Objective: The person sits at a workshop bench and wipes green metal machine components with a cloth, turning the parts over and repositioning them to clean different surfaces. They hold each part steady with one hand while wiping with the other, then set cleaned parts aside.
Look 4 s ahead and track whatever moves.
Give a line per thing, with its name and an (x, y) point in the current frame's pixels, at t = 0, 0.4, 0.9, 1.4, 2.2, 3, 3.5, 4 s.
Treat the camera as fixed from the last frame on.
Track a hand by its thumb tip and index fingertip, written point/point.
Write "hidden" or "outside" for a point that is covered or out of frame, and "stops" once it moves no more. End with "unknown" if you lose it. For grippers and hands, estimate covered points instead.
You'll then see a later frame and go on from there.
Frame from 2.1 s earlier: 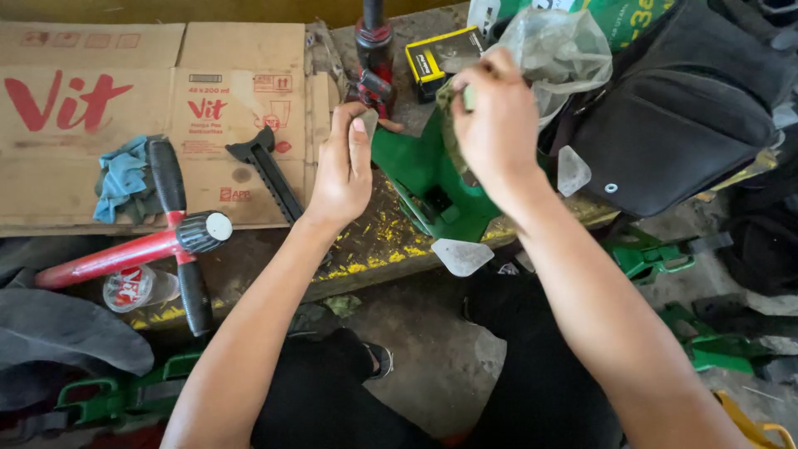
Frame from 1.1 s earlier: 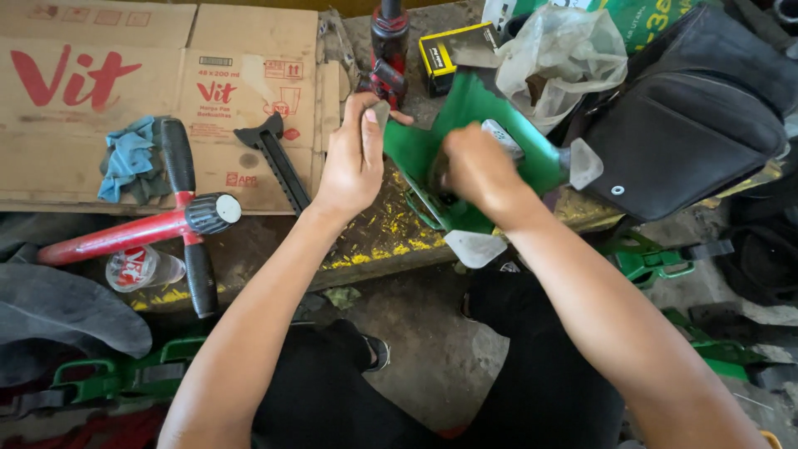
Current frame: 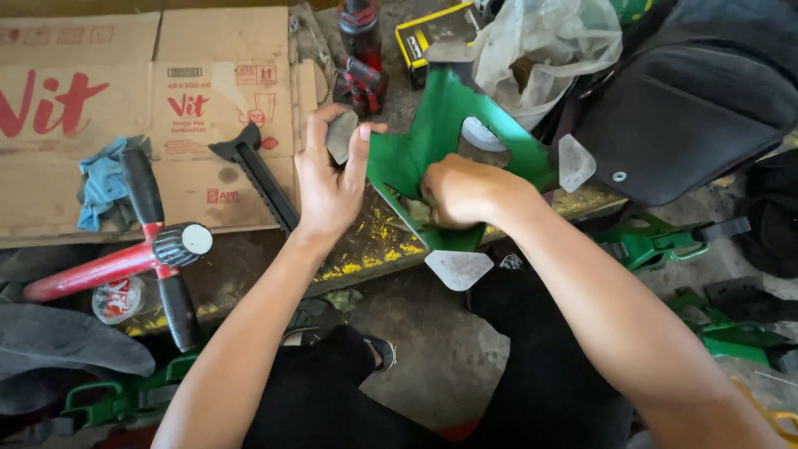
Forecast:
green metal jack stand base: (455, 156) (454, 152) (461, 152) (444, 171) (450, 163) (439, 179) (442, 174) (422, 116)
yellow-green wiping cloth: (430, 206) (429, 209) (397, 180) (489, 204) (455, 210) (453, 167) (508, 163) (476, 120)
left hand: (364, 126)/(348, 112) (364, 122)/(350, 109) (368, 120)/(352, 107) (376, 128)/(359, 111) (371, 127)/(356, 108) (371, 126)/(355, 102) (363, 122)/(349, 99) (393, 144)/(388, 142)
right hand: (439, 217)/(439, 208) (453, 225)/(449, 211) (399, 192)/(392, 185) (524, 183)/(520, 185) (456, 218)/(442, 211) (481, 144)/(469, 146) (501, 153)/(495, 122) (469, 95)/(478, 67)

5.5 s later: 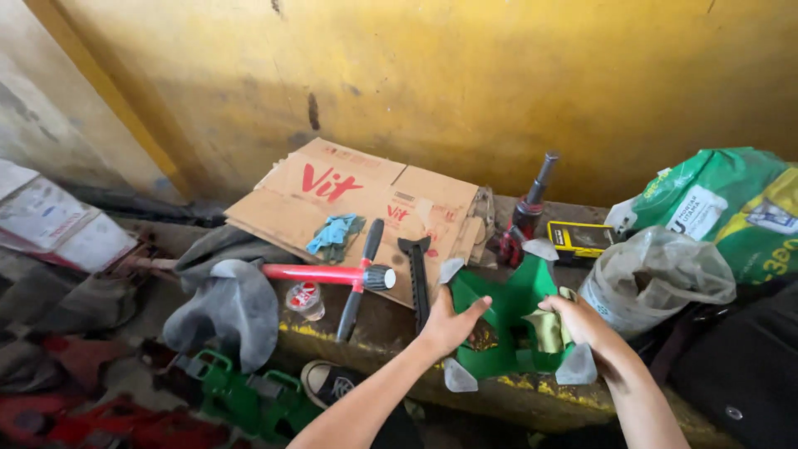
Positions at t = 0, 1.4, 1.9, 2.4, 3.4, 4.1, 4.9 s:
green metal jack stand base: (511, 321) (517, 308) (510, 321) (506, 314) (527, 346) (538, 307) (526, 300)
yellow-green wiping cloth: (547, 327) (621, 317) (525, 272) (538, 273) (534, 322) (609, 286) (569, 286)
left hand: (486, 295)/(473, 280) (484, 261)/(483, 247) (479, 274)/(480, 281) (475, 268)/(478, 272) (523, 351)/(529, 319) (517, 386)/(575, 366) (504, 341)/(553, 340)
right hand: (547, 297)/(541, 301) (616, 311)/(599, 307) (565, 264)/(530, 271) (564, 258)/(540, 260) (529, 289)/(504, 312) (564, 278)/(562, 269) (528, 276)/(542, 256)

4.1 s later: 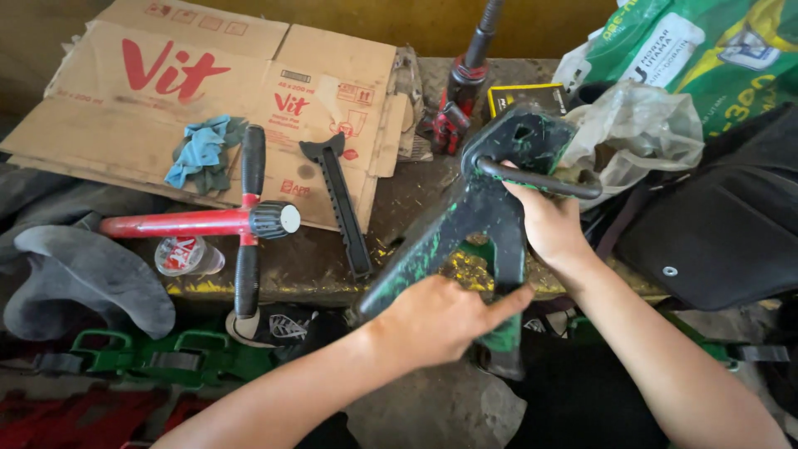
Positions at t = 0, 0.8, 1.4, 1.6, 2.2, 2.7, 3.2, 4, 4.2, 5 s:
green metal jack stand base: (480, 224) (463, 212) (463, 208) (462, 211) (455, 215) (456, 210) (454, 208) (454, 215) (458, 213) (450, 219)
yellow-green wiping cloth: (561, 181) (516, 191) (505, 192) (502, 194) hidden hidden hidden (443, 199) (452, 204) (441, 201)
left hand: (465, 328)/(529, 293) (441, 259)/(495, 250) (473, 258)/(471, 241) (475, 210)/(465, 236) (459, 202)/(461, 204) (455, 198)/(455, 197) (449, 202)/(451, 204) (437, 191)/(441, 193) (431, 187)/(447, 188) (424, 182)/(435, 196)
right hand: (508, 179)/(503, 166) (465, 186)/(480, 155) (455, 188)/(467, 159) (466, 201)/(477, 161) (484, 196)/(519, 224) (487, 197)/(497, 197) (503, 242)/(481, 200) (452, 225)/(446, 194) (500, 185)/(495, 172) (464, 160)/(444, 152)

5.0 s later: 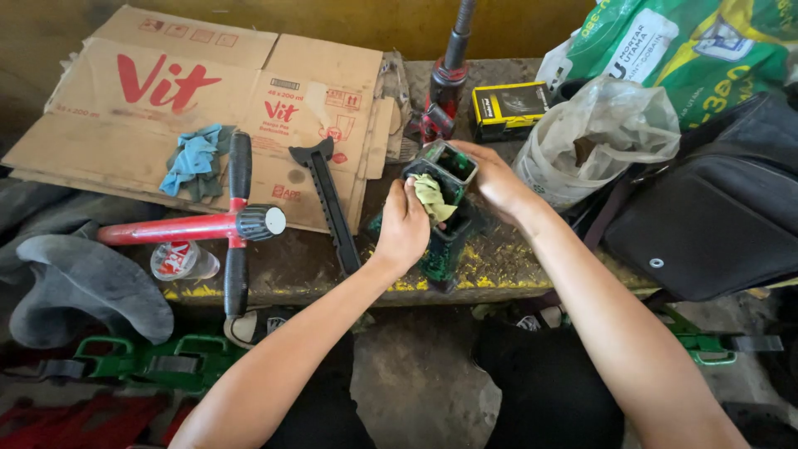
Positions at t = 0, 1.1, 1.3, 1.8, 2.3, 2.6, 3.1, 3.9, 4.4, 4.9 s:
green metal jack stand base: (441, 215) (446, 237) stops
yellow-green wiping cloth: (431, 197) (428, 191) (431, 194) (425, 184) (418, 190) (420, 194) (428, 189) (413, 236) (420, 218) (406, 220)
left hand: (414, 179)/(426, 193) (427, 164)/(437, 194) (424, 160)/(431, 168) (432, 165)/(430, 179) (427, 187)/(423, 194) (420, 176)/(427, 209) (426, 198)/(430, 169) (428, 271)/(422, 223) (445, 261)/(420, 186) (412, 195)/(430, 177)
right hand: (453, 156)/(434, 149) (478, 168)/(475, 209) (476, 174)/(475, 200) (475, 170)/(474, 203) (472, 168)/(476, 202) stops

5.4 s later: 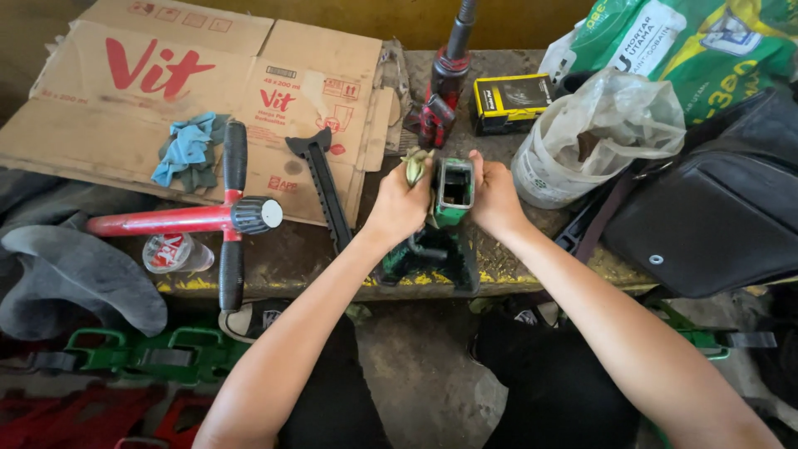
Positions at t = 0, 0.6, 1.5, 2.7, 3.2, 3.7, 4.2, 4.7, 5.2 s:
yellow-green wiping cloth: (415, 167) (406, 184) (423, 260) hidden hidden hidden (514, 227) (536, 187) (538, 192)
left hand: (431, 159)/(430, 176) (418, 175)/(428, 187) (439, 256)/(434, 277) (419, 192)/(413, 183) (424, 204)/(400, 200) (419, 202)/(415, 177) (415, 193)/(406, 162) (416, 189)/(406, 172) (419, 198)/(417, 174)
right hand: (473, 152)/(471, 189) (466, 149)/(465, 187) (477, 146)/(480, 155) (464, 161)/(474, 164) (473, 202)/(459, 173) (470, 203)/(458, 174) (507, 210)/(544, 224) (527, 188)/(558, 189) (518, 195)/(526, 193)

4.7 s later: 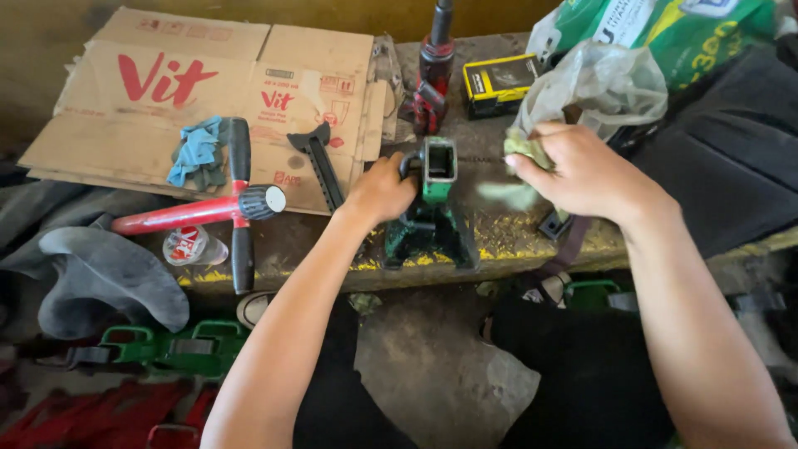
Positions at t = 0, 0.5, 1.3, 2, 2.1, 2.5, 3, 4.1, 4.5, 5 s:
yellow-green wiping cloth: (521, 165) (514, 164) (450, 140) (455, 117) (451, 126) (459, 122) (456, 126) (450, 136) (437, 126) (437, 132)
right hand: (512, 166)/(543, 165) (495, 169)/(504, 167) (448, 152)/(439, 139) (456, 124)/(449, 141) (456, 131)/(446, 148) (462, 126)/(446, 146) (454, 125)/(453, 119) (471, 105)/(440, 130) (447, 123)/(441, 138) (451, 109)/(438, 140)

